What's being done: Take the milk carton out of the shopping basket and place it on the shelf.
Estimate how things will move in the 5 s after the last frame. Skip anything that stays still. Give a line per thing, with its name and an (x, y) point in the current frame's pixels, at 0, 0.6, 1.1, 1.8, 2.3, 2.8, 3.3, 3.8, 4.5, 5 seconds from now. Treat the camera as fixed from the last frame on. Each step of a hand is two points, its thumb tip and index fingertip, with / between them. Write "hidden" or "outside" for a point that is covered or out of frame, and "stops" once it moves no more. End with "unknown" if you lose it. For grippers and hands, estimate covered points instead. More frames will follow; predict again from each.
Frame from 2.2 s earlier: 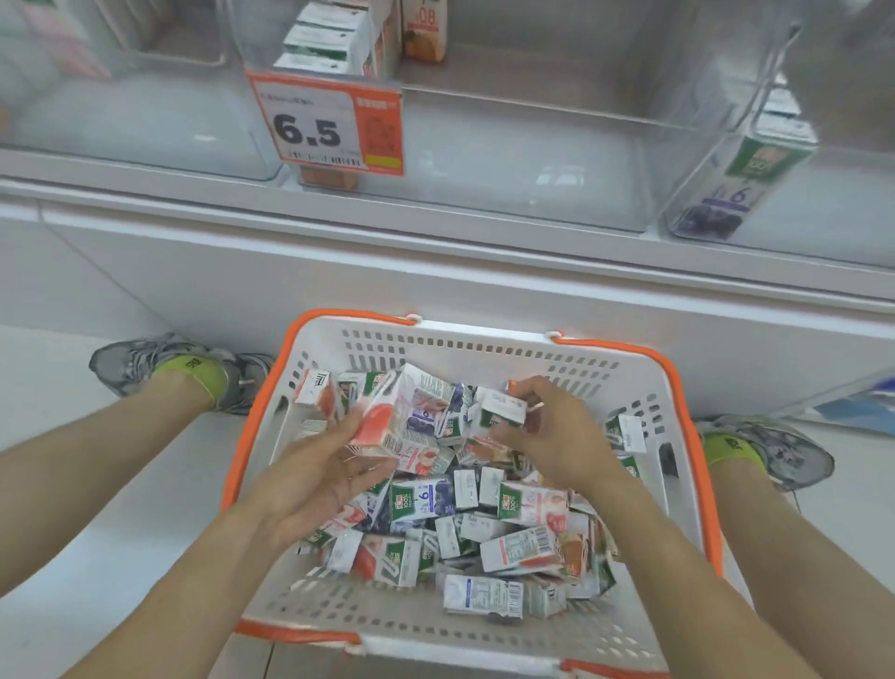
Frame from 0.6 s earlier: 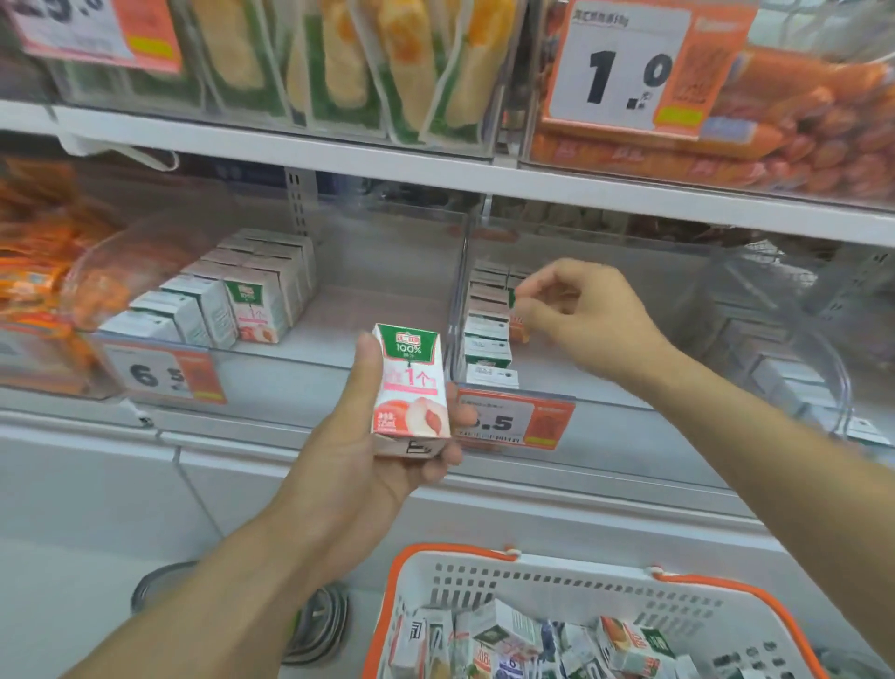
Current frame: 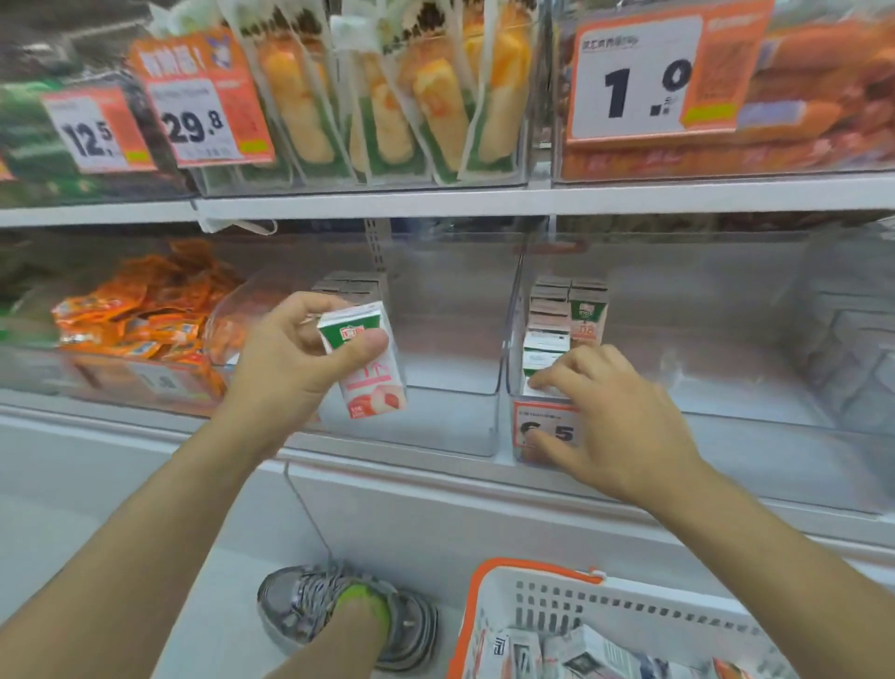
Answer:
pink peach juice carton: (364, 361) (331, 351) stops
pink peach juice carton: hidden hidden hidden hidden outside outside outside outside outside (865, 527)
left hand: (382, 341)/(359, 317) (324, 342)/(320, 311) (551, 498)/(565, 494) outside outside outside outside outside outside outside
right hand: (534, 435)/(536, 388) (530, 444)/(544, 396) (566, 432)/(561, 384) outside outside outside outside outside outside outside

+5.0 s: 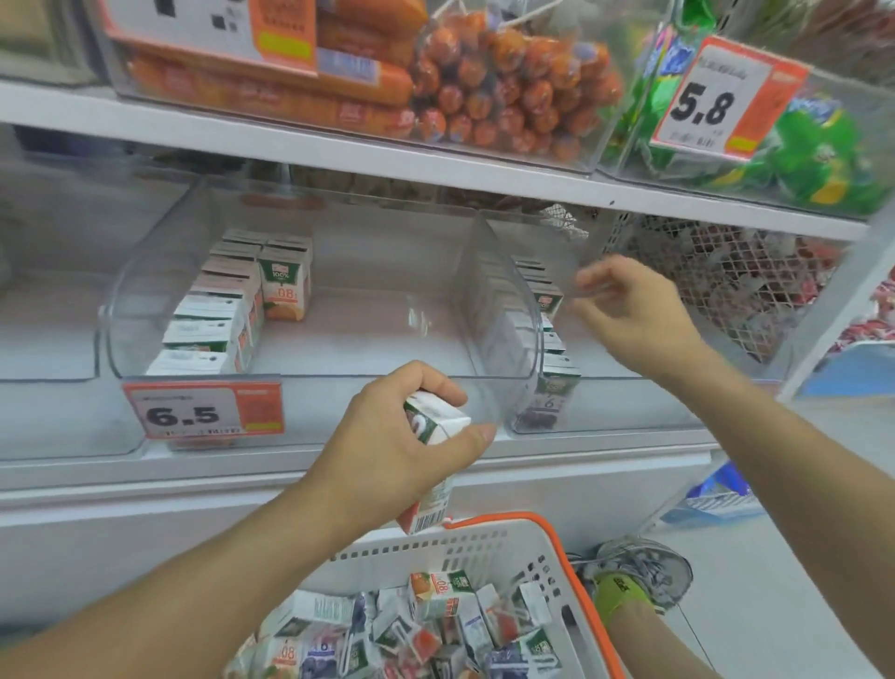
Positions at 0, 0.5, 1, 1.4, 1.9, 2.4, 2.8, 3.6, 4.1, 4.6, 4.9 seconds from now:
pink peach juice carton: (431, 459) (343, 506) (60, 480) outside outside outside stops
left hand: (492, 430)/(464, 408) (398, 430)/(390, 408) (105, 468)/(91, 421) outside outside (219, 579)/(234, 544) outside outside outside outside outside
right hand: (573, 303)/(576, 286) (349, 539)/(297, 556) (112, 516)/(167, 462) (199, 443)/(229, 357) (226, 419)/(233, 359) (237, 445)/(241, 381) outside outside outside outside outside

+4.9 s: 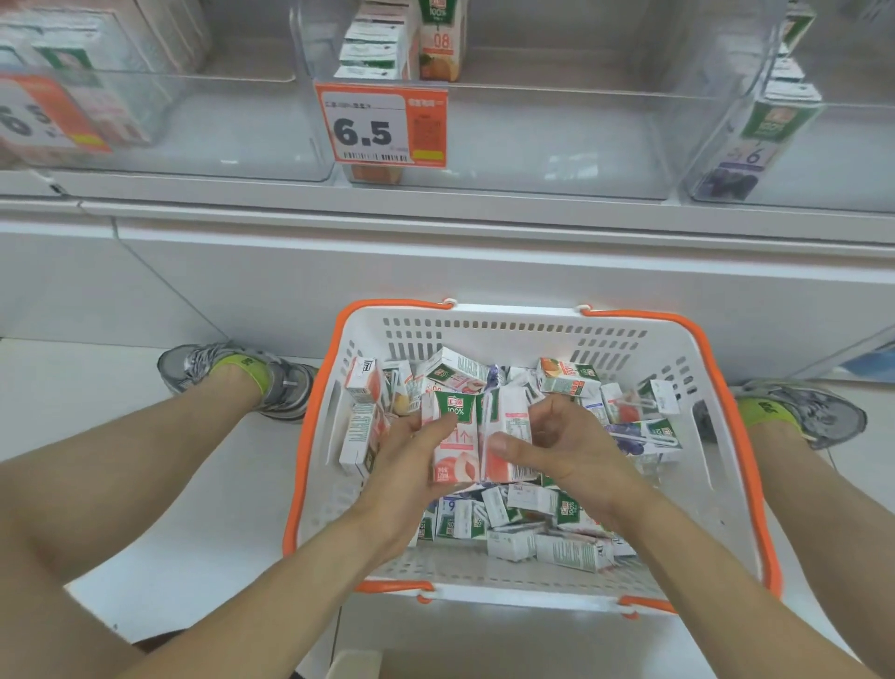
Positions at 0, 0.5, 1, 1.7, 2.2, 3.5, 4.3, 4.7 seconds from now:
pink peach juice carton: (453, 437) (433, 432) (404, 391) (349, 313) hidden outside (218, 1) (218, 1)
pink peach juice carton: (506, 434) (477, 440) (467, 467) (346, 372) outside (199, 17) (198, 25) (198, 25)
left hand: (459, 419)/(451, 424) (504, 455)/(449, 413) (486, 479)/(492, 450) (365, 402)/(385, 311) outside (175, 22)/outside (388, 368)/(391, 353) (415, 463)/(421, 409)
right hand: (487, 440)/(520, 432) (511, 417)/(501, 425) (486, 441)/(473, 421) (371, 366)/(363, 292) (329, 135)/(323, 32) (297, 99)/outside (396, 137)/(393, 88) (480, 430)/(476, 423)

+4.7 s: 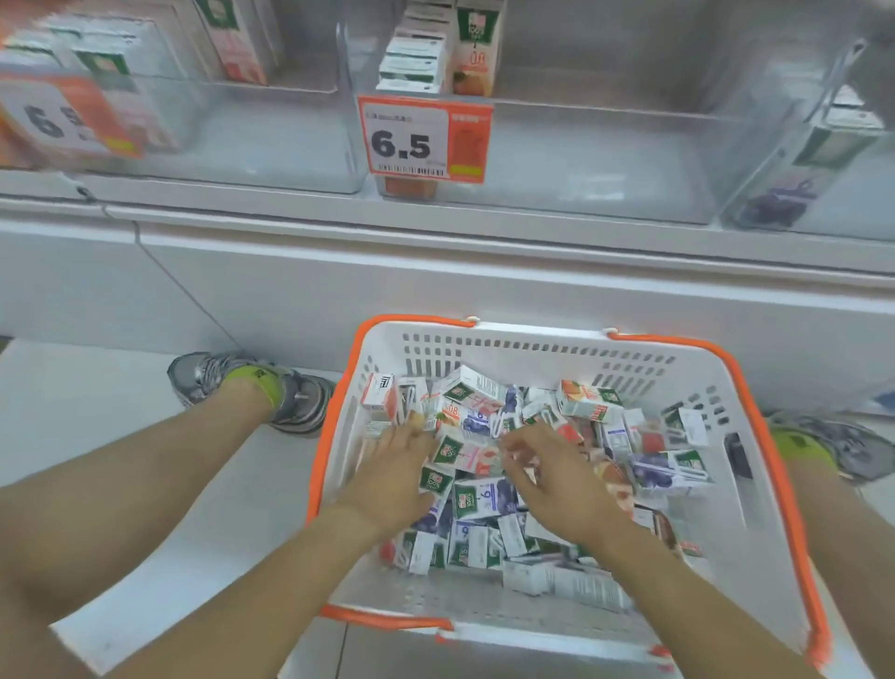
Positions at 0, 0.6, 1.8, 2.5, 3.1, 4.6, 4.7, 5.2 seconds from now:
purple grape juice carton: hidden hidden hidden (495, 452) (493, 374) (449, 162) (464, 161) (608, 193)
orange juice carton: hidden hidden (531, 480) (616, 469) (587, 398) (476, 61) stops
left hand: (431, 486)/(439, 429) (447, 489)/(438, 446) (441, 507)/(446, 475) (493, 460)/(492, 450) (552, 403)/(537, 372) (447, 179)/(440, 158) (454, 176)/(448, 156) (626, 191)/(589, 119)
right hand: (503, 456)/(498, 447) (524, 521)/(522, 449) (520, 489)/(527, 467) (634, 473)/(632, 438) (617, 389)/(591, 385) outside (501, 34)/(491, 6) (635, 181)/(651, 120)

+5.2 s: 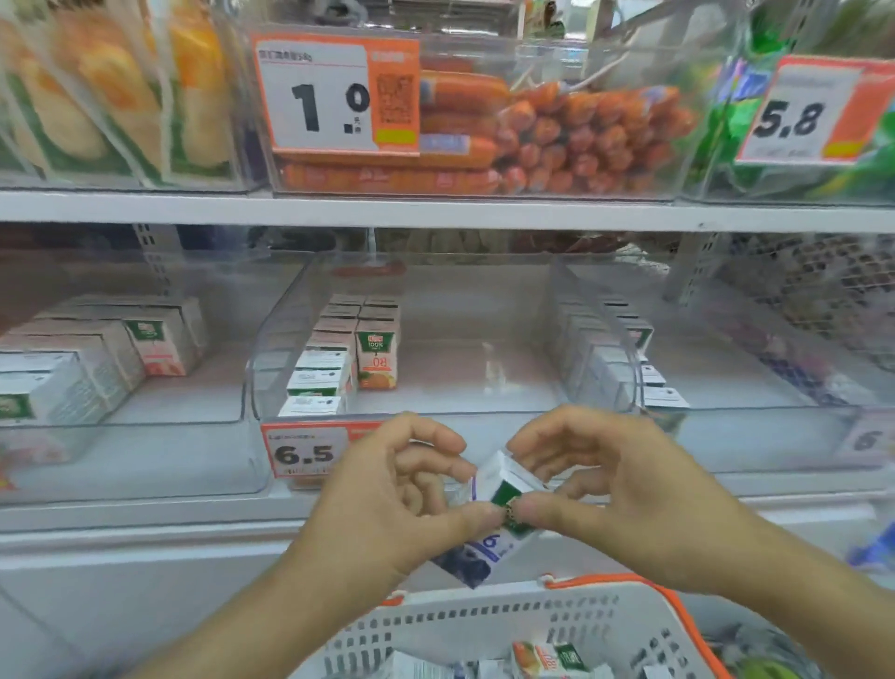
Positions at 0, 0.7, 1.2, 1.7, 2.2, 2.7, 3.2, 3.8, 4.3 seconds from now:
purple grape juice carton: (489, 519) (690, 330) (647, 351) stops
pink peach juice carton: outside outside outside outside outside outside outside (554, 651) (570, 663)
purple grape juice carton: outside outside outside outside outside outside outside (641, 495) (639, 601)
left hand: (504, 516)/(462, 448) (537, 436)/(519, 419) (535, 435)/(522, 417) (561, 461)/(562, 437) outside outside outside (613, 517)/(609, 541) (643, 566)/(584, 582)
right hand: (508, 511)/(507, 462) (698, 327)/(695, 295) (645, 367)/(636, 333) (735, 439)/(731, 434) outside outside outside/(635, 678) (685, 608)/(681, 496) (614, 602)/(571, 482)

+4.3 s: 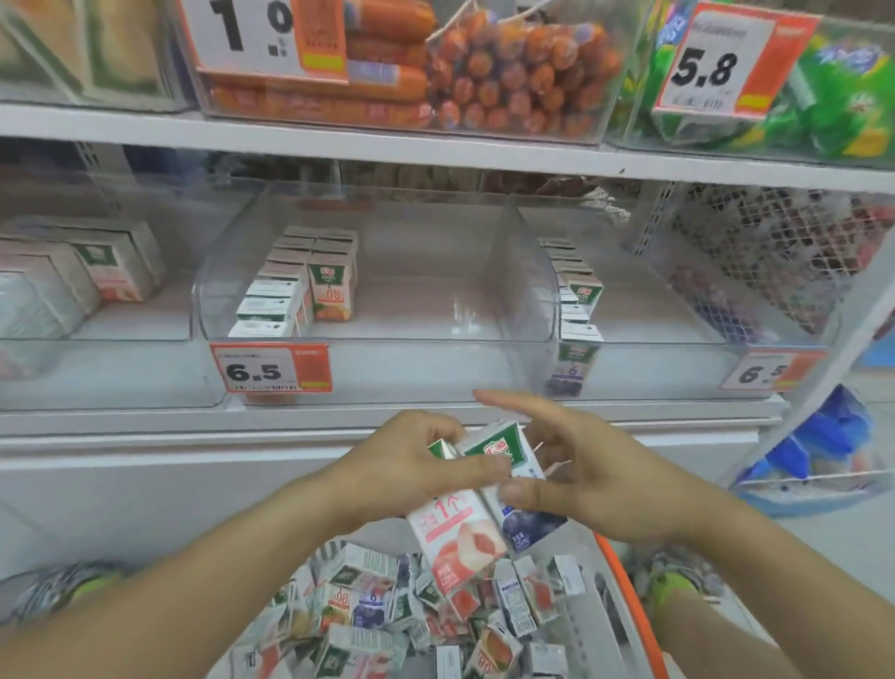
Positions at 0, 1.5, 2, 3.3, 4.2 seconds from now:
pink peach juice carton: (453, 525) (358, 415) (64, 359) outside outside
purple grape juice carton: (513, 483) hidden (570, 300) hidden hidden
left hand: (520, 458)/(482, 475) (384, 361)/(390, 366) (71, 330)/(85, 310) outside outside
right hand: (497, 486)/(476, 396) (443, 347)/(463, 340) (289, 358)/(286, 319) (282, 354)/(274, 317) (297, 368)/(299, 337)

